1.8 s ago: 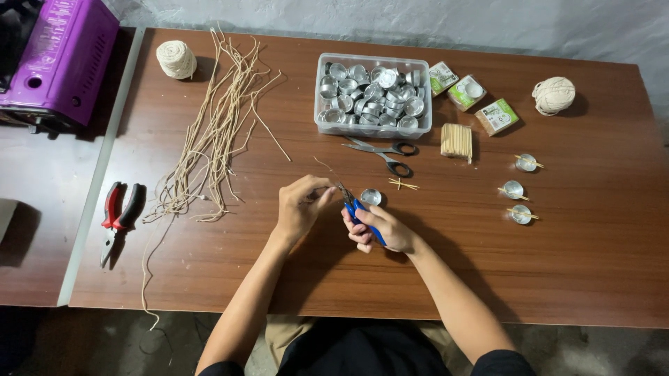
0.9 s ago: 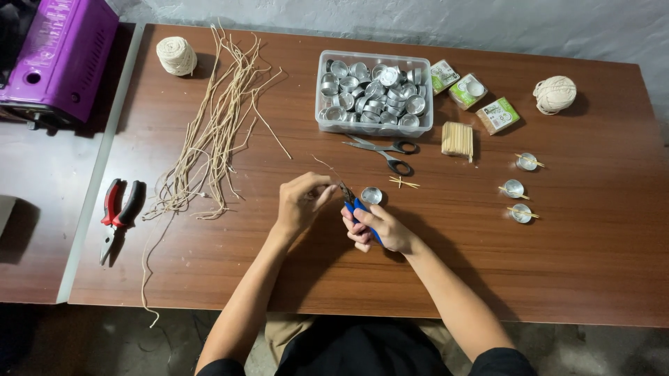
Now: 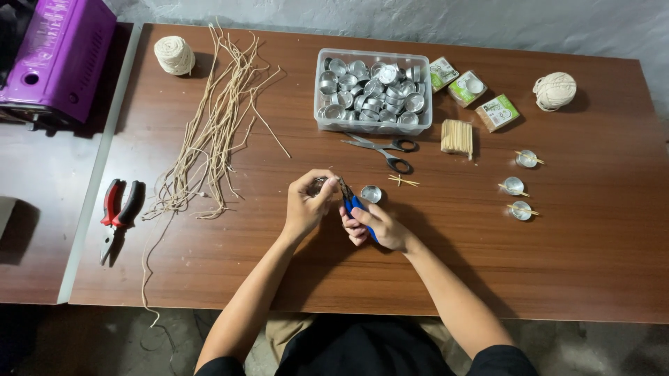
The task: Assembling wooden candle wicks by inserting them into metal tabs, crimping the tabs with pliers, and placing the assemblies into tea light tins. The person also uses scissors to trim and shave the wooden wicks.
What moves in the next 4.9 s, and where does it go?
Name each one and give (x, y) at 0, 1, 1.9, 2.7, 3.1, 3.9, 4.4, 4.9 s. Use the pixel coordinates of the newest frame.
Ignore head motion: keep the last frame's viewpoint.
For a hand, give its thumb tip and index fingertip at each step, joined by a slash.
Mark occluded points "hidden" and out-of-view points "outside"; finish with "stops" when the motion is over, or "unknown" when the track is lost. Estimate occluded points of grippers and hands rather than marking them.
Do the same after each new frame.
blue-handled cutters: (353, 205) (353, 204) (354, 208) (362, 192) (354, 201) (347, 220) (349, 220) (378, 201)
coil of thin wire: (316, 186) (315, 187) (314, 187) (313, 198) hidden hidden (251, 189) (251, 189)
short piece of thin wire: hidden hidden hidden hidden (343, 182) (324, 197) (329, 182) hidden
left hand: (333, 178)/(337, 179) (332, 180)/(335, 181) (333, 183)/(334, 182) (335, 193)/(332, 190) (296, 179)/(295, 173) (308, 178)/(304, 178) (329, 191)/(333, 192) (316, 189)/(310, 181)
right hand: (351, 208)/(346, 216) (350, 208)/(346, 218) (354, 209)/(347, 220) (357, 197)/(353, 197) (350, 206)/(351, 214) (338, 225)/(350, 231) (342, 227)/(352, 230) (367, 210)/(360, 201)

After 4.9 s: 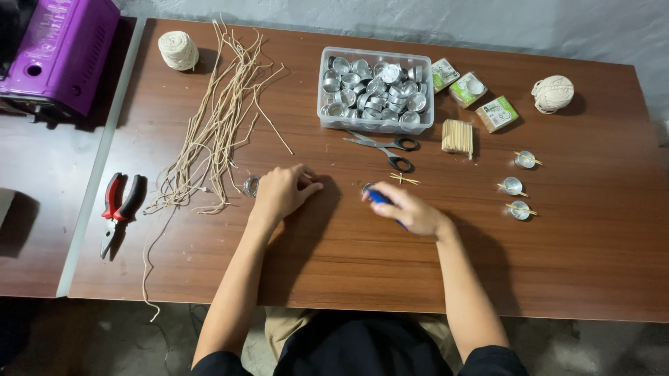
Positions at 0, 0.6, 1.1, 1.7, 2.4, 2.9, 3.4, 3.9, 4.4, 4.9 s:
blue-handled cutters: (380, 198) (366, 168) (249, 149) (201, 169) stops
short piece of thin wire: hidden hidden hidden hidden (346, 176) (354, 161) hidden hidden hidden hidden
left hand: (319, 186)/(313, 179) (364, 190)/(362, 182) (238, 167)/(242, 157) (188, 172)/(187, 164) (226, 156)/(223, 144) (338, 166)/(337, 157) (372, 159)/(370, 156) (360, 166)/(357, 163) (345, 165)/(343, 160) (335, 168)/(331, 160)
right hand: (369, 207)/(363, 199) (377, 188)/(373, 167) (376, 183)/(376, 170) (363, 183)/(360, 172) (356, 167)/(362, 164) (369, 164)/(373, 163) (425, 156)/(430, 157) (421, 167)/(422, 159) (410, 181)/(412, 179) (406, 184)/(410, 183)

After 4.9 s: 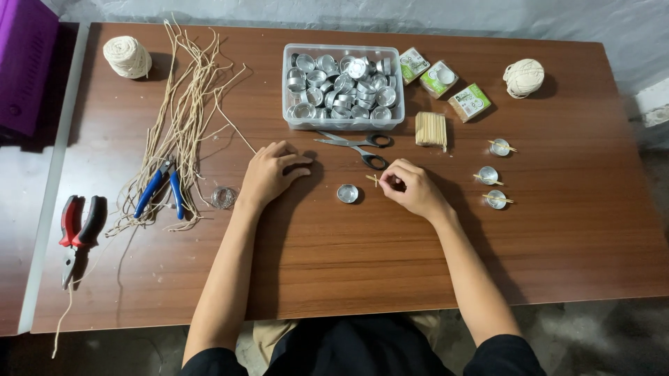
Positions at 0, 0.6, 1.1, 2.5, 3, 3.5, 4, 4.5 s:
wooden stick holder with wick: (380, 180) (363, 193) (371, 189) (368, 188) (369, 190) (368, 192) (369, 191) (375, 194)
left hand: (307, 172)/(302, 164) (357, 198)/(358, 181) (355, 184)/(354, 179) (359, 191)/(358, 184) (360, 195)/(357, 188) stops
right hand: (381, 183)/(384, 182) (369, 197)/(368, 200) (365, 190)/(362, 183) (367, 187)/(365, 183) (367, 188)/(364, 187) (366, 190)/(365, 188) (368, 187)/(365, 186) (361, 196)/(361, 192)

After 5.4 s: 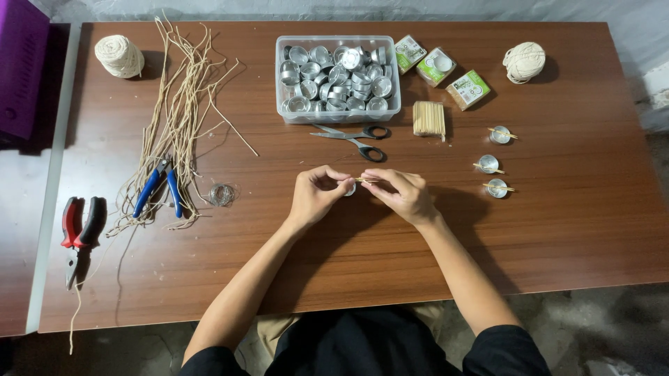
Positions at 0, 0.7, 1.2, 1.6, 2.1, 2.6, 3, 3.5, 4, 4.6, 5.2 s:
left hand: (355, 183)/(351, 178) (354, 184)/(350, 177) (354, 186)/(354, 184) (356, 185)/(354, 181) (355, 184)/(354, 177) (354, 181)/(354, 179) (350, 183)/(354, 185) (346, 193)/(351, 192) (348, 195)/(352, 193) (365, 209)/(362, 180) (363, 194)/(356, 172)
right hand: (365, 182)/(363, 175) (366, 182)/(366, 185) (364, 185)/(364, 187) (365, 184)/(362, 179) (373, 183)/(368, 181) (365, 182)/(365, 180) (365, 184)/(363, 183) (367, 192)/(368, 189) (366, 190)/(366, 189) (366, 186)/(364, 186) (368, 181)/(366, 182)

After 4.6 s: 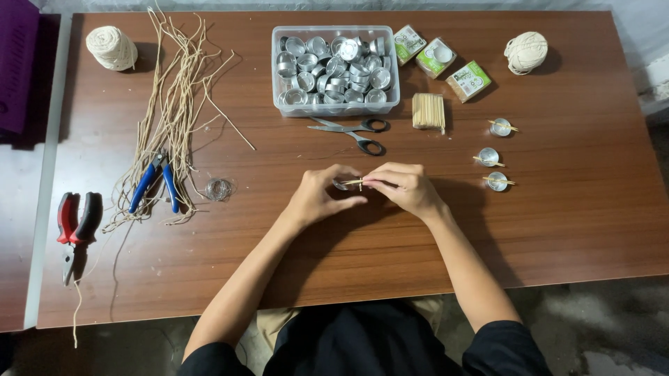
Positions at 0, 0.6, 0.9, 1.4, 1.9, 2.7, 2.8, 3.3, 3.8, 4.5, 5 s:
wooden stick holder with wick: (358, 182) (357, 177) (356, 178) (358, 175) (360, 177) (360, 176) (360, 175) (360, 175) (358, 174) (357, 177) (366, 167)
left hand: (364, 203)/(361, 174) (362, 188)/(355, 166) (362, 185)/(359, 175) (359, 180)/(358, 172) (355, 179)/(358, 172) (353, 178)/(352, 174) (352, 178)/(352, 174) (353, 178)/(352, 177) (352, 177)/(353, 175) (352, 181)/(354, 178) (311, 164)/(305, 154)
right hand: (365, 181)/(363, 181) (367, 175)/(365, 176) (365, 178)/(363, 179) (366, 176)/(364, 177) (367, 177)/(365, 180) (364, 178)/(366, 175) (365, 177)/(365, 176) (365, 173)/(362, 174) (363, 174)/(360, 170) (361, 175)/(360, 173) (370, 165)/(369, 163)

